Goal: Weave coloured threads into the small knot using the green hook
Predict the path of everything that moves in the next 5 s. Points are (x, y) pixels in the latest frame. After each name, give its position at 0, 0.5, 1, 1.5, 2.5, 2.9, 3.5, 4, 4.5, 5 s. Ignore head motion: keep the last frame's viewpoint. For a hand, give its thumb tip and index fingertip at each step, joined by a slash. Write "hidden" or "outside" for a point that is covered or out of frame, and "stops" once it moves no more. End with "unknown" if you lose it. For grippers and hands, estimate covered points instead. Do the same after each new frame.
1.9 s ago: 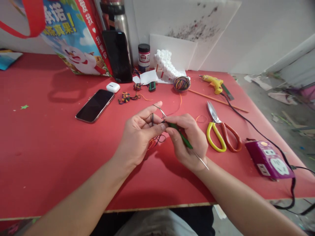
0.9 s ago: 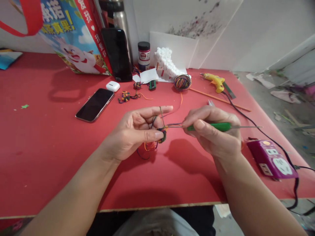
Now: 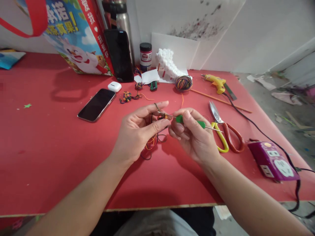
green-handled crochet hook: (190, 122) (186, 135) (192, 134) (192, 126) (197, 125) (204, 126) (208, 126) (209, 131) (199, 138) (182, 148)
small multicoloured thread knot: (163, 119) (168, 125) (166, 126) (167, 129) (171, 134) (169, 139) (167, 139) (164, 132) (162, 125) (163, 123)
left hand: (174, 121)/(168, 104) (176, 124)/(165, 103) (176, 125)/(165, 100) (177, 131)/(168, 102) (178, 140)/(180, 105) (178, 145)/(185, 111) (177, 146)/(185, 114) (173, 133)/(171, 108) (172, 124)/(163, 106) (173, 123)/(163, 101)
right hand: (184, 110)/(176, 116) (171, 127)/(167, 122) (173, 125)/(168, 122) (186, 118)/(174, 120) (202, 96)/(185, 128) (208, 96)/(191, 131) (204, 102)/(192, 130) (195, 111)/(182, 132) (180, 132)/(168, 133) (160, 138)/(161, 125)

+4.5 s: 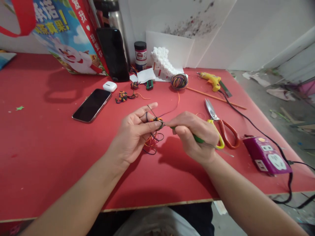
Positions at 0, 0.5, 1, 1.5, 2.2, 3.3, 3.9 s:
green-handled crochet hook: (192, 135) (176, 146) (189, 142) (200, 131) (195, 126) (188, 120) (186, 131)
small multicoloured thread knot: (157, 123) (158, 121) (158, 124) (158, 127) (167, 131) (161, 120) (159, 121)
left hand: (167, 122)/(158, 105) (167, 121)/(157, 100) (166, 123)/(164, 99) (164, 128)/(168, 103) (176, 131)/(176, 106) (170, 122)/(164, 101) (167, 118)/(151, 92)
right hand: (174, 130)/(163, 132) (155, 137)/(156, 123) (175, 126)/(166, 134) (186, 111)/(176, 129) (189, 101)/(178, 127) (187, 100)/(173, 115) (168, 121)/(164, 120)

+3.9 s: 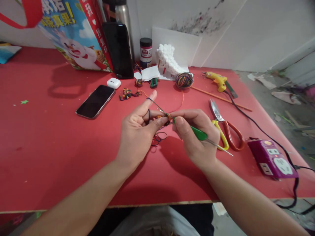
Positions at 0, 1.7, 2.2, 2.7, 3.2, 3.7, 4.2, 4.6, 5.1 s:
green-handled crochet hook: (193, 130) (253, 108) (217, 112) (215, 107) (206, 132) (209, 137) (206, 125) (197, 135) (208, 129)
small multicoloured thread knot: (164, 119) (220, 88) (189, 100) (187, 98) (166, 129) (168, 131) (171, 122) (161, 131) (171, 127)
right hand: (175, 119)/(171, 118) (236, 87)/(234, 79) (198, 101)/(194, 93) (193, 102)/(192, 91) (176, 129)/(170, 115) (177, 133)/(170, 123) (179, 124)/(175, 113) (172, 132)/(162, 123) (178, 128)/(174, 118)

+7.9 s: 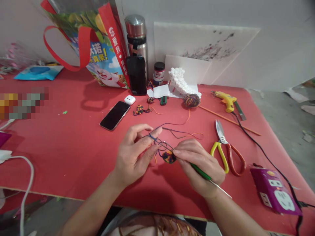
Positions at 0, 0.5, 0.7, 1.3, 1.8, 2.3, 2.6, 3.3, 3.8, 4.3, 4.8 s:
green-handled crochet hook: (198, 169) (201, 172) (201, 169) (201, 168) (198, 161) (189, 154) (180, 153) (177, 146) (173, 146) (164, 137) (178, 150)
small multicoloured thread knot: (169, 156) (171, 156) (172, 153) (174, 152) (175, 143) (171, 138) (168, 139) (160, 132) (156, 130) (150, 127) (160, 135)
left hand: (154, 145)/(164, 129) (160, 151)/(167, 131) (161, 156)/(166, 125) (177, 166)/(173, 128) (181, 143)/(169, 112) (178, 143)/(159, 109) (173, 139)/(157, 111) (166, 131)/(151, 111) (164, 129)/(155, 105) (157, 124)/(151, 110) (170, 137)/(161, 115)
right hand: (178, 158)/(172, 154) (180, 158)/(174, 154) (181, 156)/(175, 151) (182, 152)/(176, 149) (181, 147)/(179, 145) (172, 140)/(169, 134) (167, 143)/(169, 129) (162, 145)/(165, 126) (155, 152)/(157, 160) (164, 143)/(162, 144) (170, 150)/(172, 133)

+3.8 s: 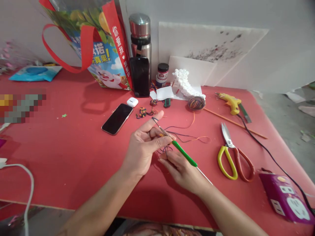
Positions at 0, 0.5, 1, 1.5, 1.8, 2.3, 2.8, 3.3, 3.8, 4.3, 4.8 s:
green-handled crochet hook: (185, 153) (173, 143) (188, 157) (201, 173) (201, 162) (201, 162) (201, 162) (200, 161) (199, 162) (202, 162) (199, 159)
small multicoloured thread knot: (165, 136) (157, 132) (168, 141) (177, 150) (178, 149) (177, 149) (179, 151) (179, 152) (176, 149) (179, 153) (178, 150)
left hand: (176, 136)/(163, 109) (166, 130)/(157, 114) (180, 144)/(168, 119) (191, 154)/(178, 122) (185, 152)/(177, 125) (183, 149)/(178, 132) (187, 152)/(179, 133) (185, 151)/(176, 136) (181, 148)/(174, 136) (186, 151)/(179, 137) (184, 148)/(176, 132)
right hand: (162, 158)/(164, 166) (171, 148)/(168, 149) (180, 157)/(184, 139) (187, 162)/(182, 160) (192, 156)/(191, 151) (190, 156)/(191, 150) (192, 156)/(191, 151) (193, 156)/(191, 149) (191, 157)/(189, 149) (195, 157)/(193, 150) (192, 153)/(188, 148)

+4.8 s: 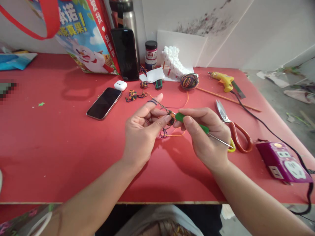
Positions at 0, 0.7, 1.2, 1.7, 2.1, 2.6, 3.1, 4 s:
green-handled crochet hook: (192, 123) (193, 125) (196, 124) (197, 124) (199, 125) (202, 126) (204, 126) (203, 124)
small multicoloured thread knot: (169, 119) (168, 119) (166, 117) (164, 116) (160, 115) (155, 115) stops
left hand: (175, 115)/(165, 99) (174, 115)/(165, 99) (172, 113)/(164, 98) (169, 111)/(161, 93) (165, 112)/(159, 92) (161, 113)/(160, 94) (161, 114)/(161, 96) (162, 114)/(162, 97)
right hand: (184, 119)/(180, 114) (182, 123)/(181, 113) (185, 123)/(182, 115) (185, 123)/(182, 115) (186, 122)/(183, 116) (186, 123)/(184, 119) (189, 124)/(187, 120) (188, 121)/(190, 119)

